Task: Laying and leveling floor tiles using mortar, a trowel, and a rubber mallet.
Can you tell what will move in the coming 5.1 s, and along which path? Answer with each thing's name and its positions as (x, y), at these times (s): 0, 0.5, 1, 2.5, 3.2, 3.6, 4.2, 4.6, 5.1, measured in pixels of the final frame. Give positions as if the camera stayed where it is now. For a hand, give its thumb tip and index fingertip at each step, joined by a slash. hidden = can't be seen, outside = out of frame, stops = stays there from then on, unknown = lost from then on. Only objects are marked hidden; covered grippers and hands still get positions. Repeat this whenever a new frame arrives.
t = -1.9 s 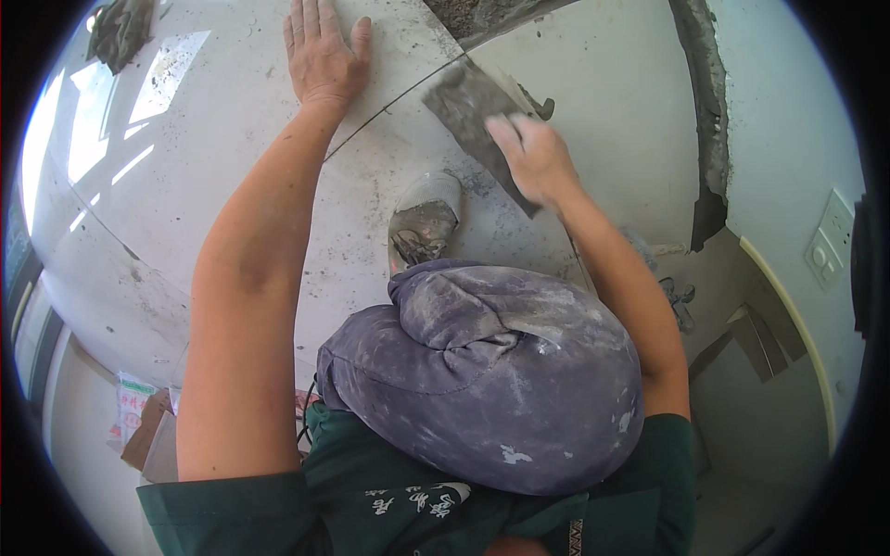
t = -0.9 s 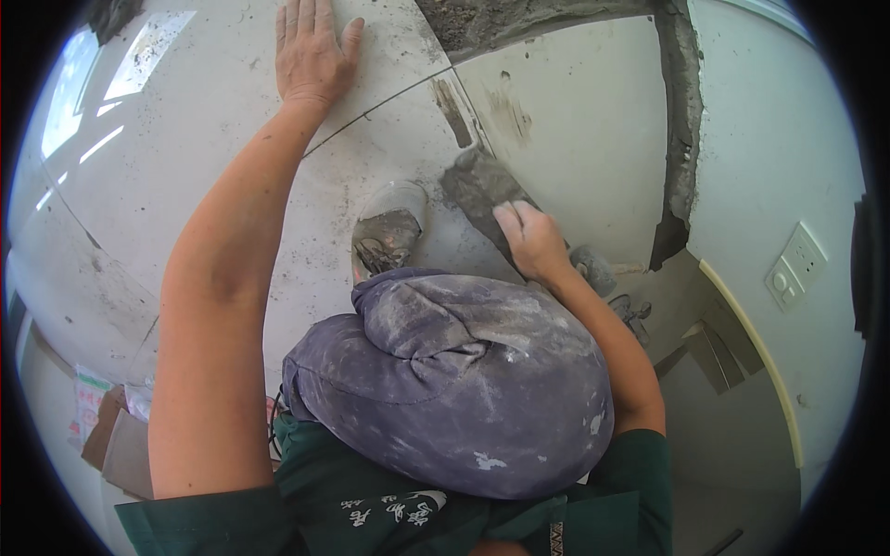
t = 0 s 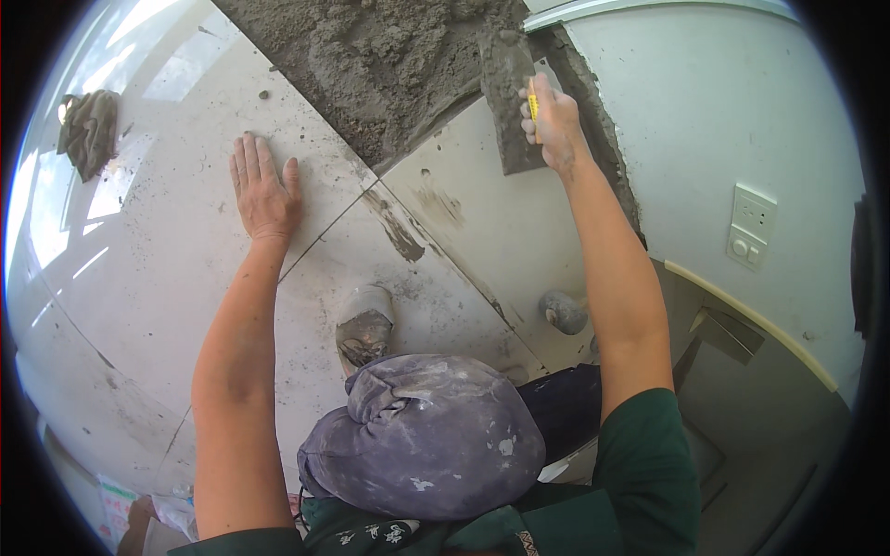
flat steel trowel with yellow handle: (519, 103) (488, 89) (531, 159) (557, 60) (518, 126) (538, 177) (577, 216) (540, 128) (518, 90)
right hand: (534, 77)/(520, 98) (503, 64)/(496, 85) (520, 185)/(523, 188) (575, 86)/(581, 87) (505, 171)/(519, 157) (510, 198)/(521, 197) (608, 204)/(595, 202) (565, 108)/(544, 109) (546, 70)/(519, 73)

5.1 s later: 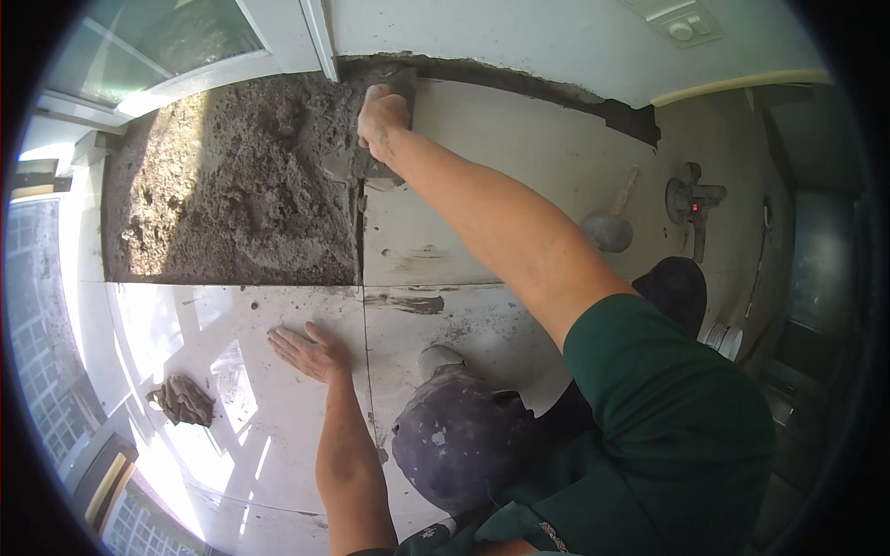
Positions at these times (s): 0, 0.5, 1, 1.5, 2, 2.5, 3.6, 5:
flat steel trowel with yellow handle: (384, 122) (365, 166) (367, 176) (336, 201) (378, 153) (390, 194) (311, 177) (270, 143)
right hand: (380, 88)/(371, 110) (338, 200)/(358, 194) (349, 181)/(367, 186) (317, 226)/(338, 216) (360, 163)/(383, 163) (382, 211)/(404, 210) (303, 151)/(314, 167) (262, 124)/(278, 141)

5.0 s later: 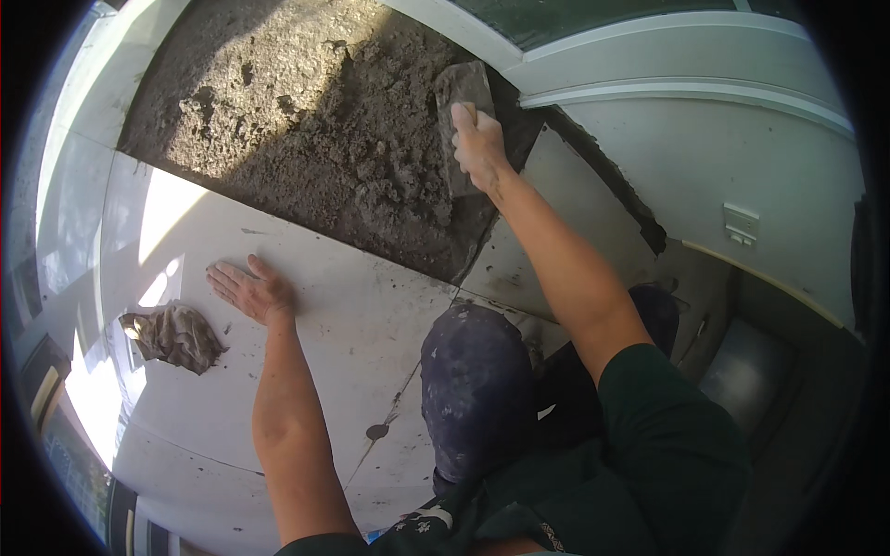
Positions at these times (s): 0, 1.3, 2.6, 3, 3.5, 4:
flat steel trowel with yellow handle: (466, 129) (454, 229) (498, 177) (550, 214) stops
right hand: (460, 101)/(460, 126) (456, 217)/(460, 239) (496, 186)/(507, 189) (562, 197)/(563, 203) (645, 282)/(650, 256) (637, 247)/(623, 241)

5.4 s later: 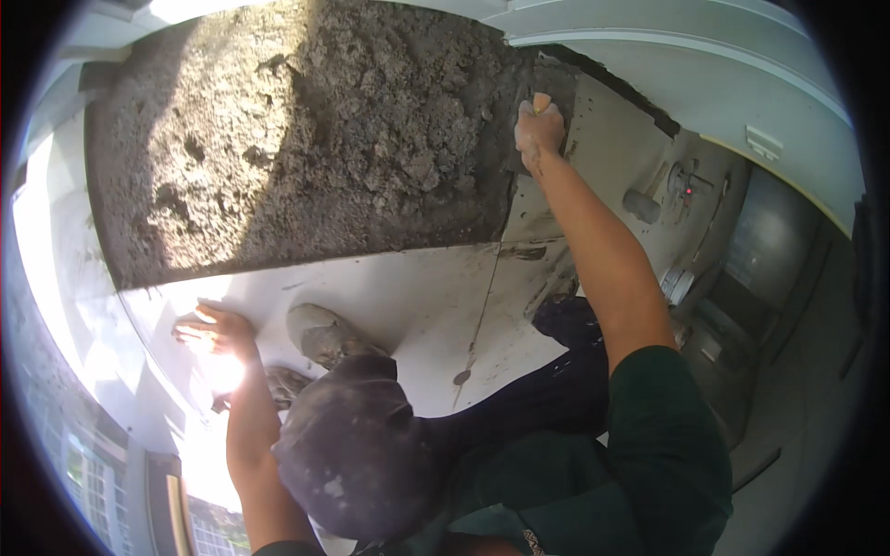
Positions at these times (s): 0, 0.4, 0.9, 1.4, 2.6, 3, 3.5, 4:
flat steel trowel with yellow handle: (545, 108) (456, 104) (455, 158) (380, 99) (235, 123) (374, 85) (293, 175) (244, 38)
left hand: (200, 305)/(176, 326) (199, 302)/(175, 320) (200, 286)/(176, 310) (203, 285)/(177, 308) (211, 291)/(185, 314) stops
right hand: (520, 105)/(527, 109) (418, 110)/(428, 109) (420, 163)/(432, 155) (352, 117)/(365, 107) (227, 152)/(254, 133) (377, 38)/(374, 74) (298, 203)/(324, 183) (234, 60)/(268, 45)

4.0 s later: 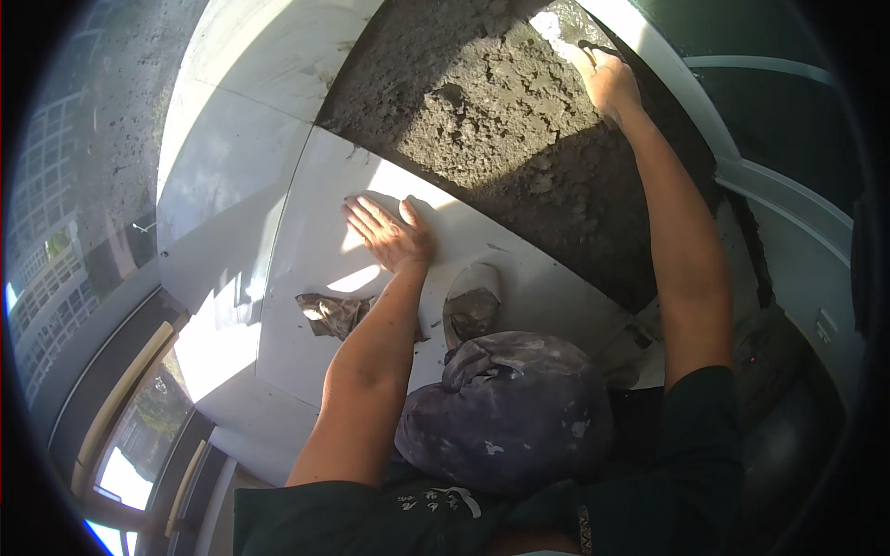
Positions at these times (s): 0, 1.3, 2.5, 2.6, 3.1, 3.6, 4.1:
flat steel trowel with yellow handle: (584, 49) (622, 114) (616, 204) (643, 229) (665, 273) (645, 261) (624, 223)
left hand: (402, 201)/(355, 199) (397, 195)/(351, 192) (376, 185)/(334, 182) (374, 183)/(333, 179) (366, 181)/(327, 180) (384, 185)/(343, 182) (378, 194)/(332, 190)
right hand: (568, 56)/(582, 64) (627, 87)/(622, 105) (605, 204)/(595, 207) (652, 228)/(642, 232) (688, 267)/(664, 267) (671, 262)/(643, 254) (653, 231)/(618, 224)

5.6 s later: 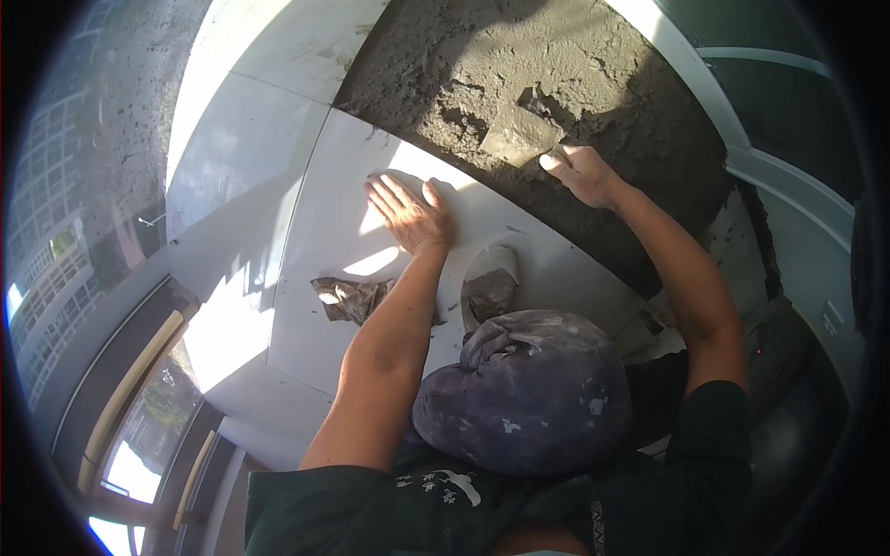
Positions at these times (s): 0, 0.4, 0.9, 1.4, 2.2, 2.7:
flat steel trowel with yellow handle: (542, 143) (483, 40) (599, 56) (663, 147) (650, 245) (705, 279)
left hand: (428, 182)/(380, 175) (426, 188)/(381, 181) (414, 184)/(370, 178) (406, 177)/(361, 171) (423, 171)/(383, 158) (550, 194)/(533, 141)
right hand: (540, 163)/(553, 171) (464, 44)/(491, 48) (597, 33)/(603, 53) (682, 125)/(663, 144) (653, 229)/(647, 247) (701, 281)/(700, 273)

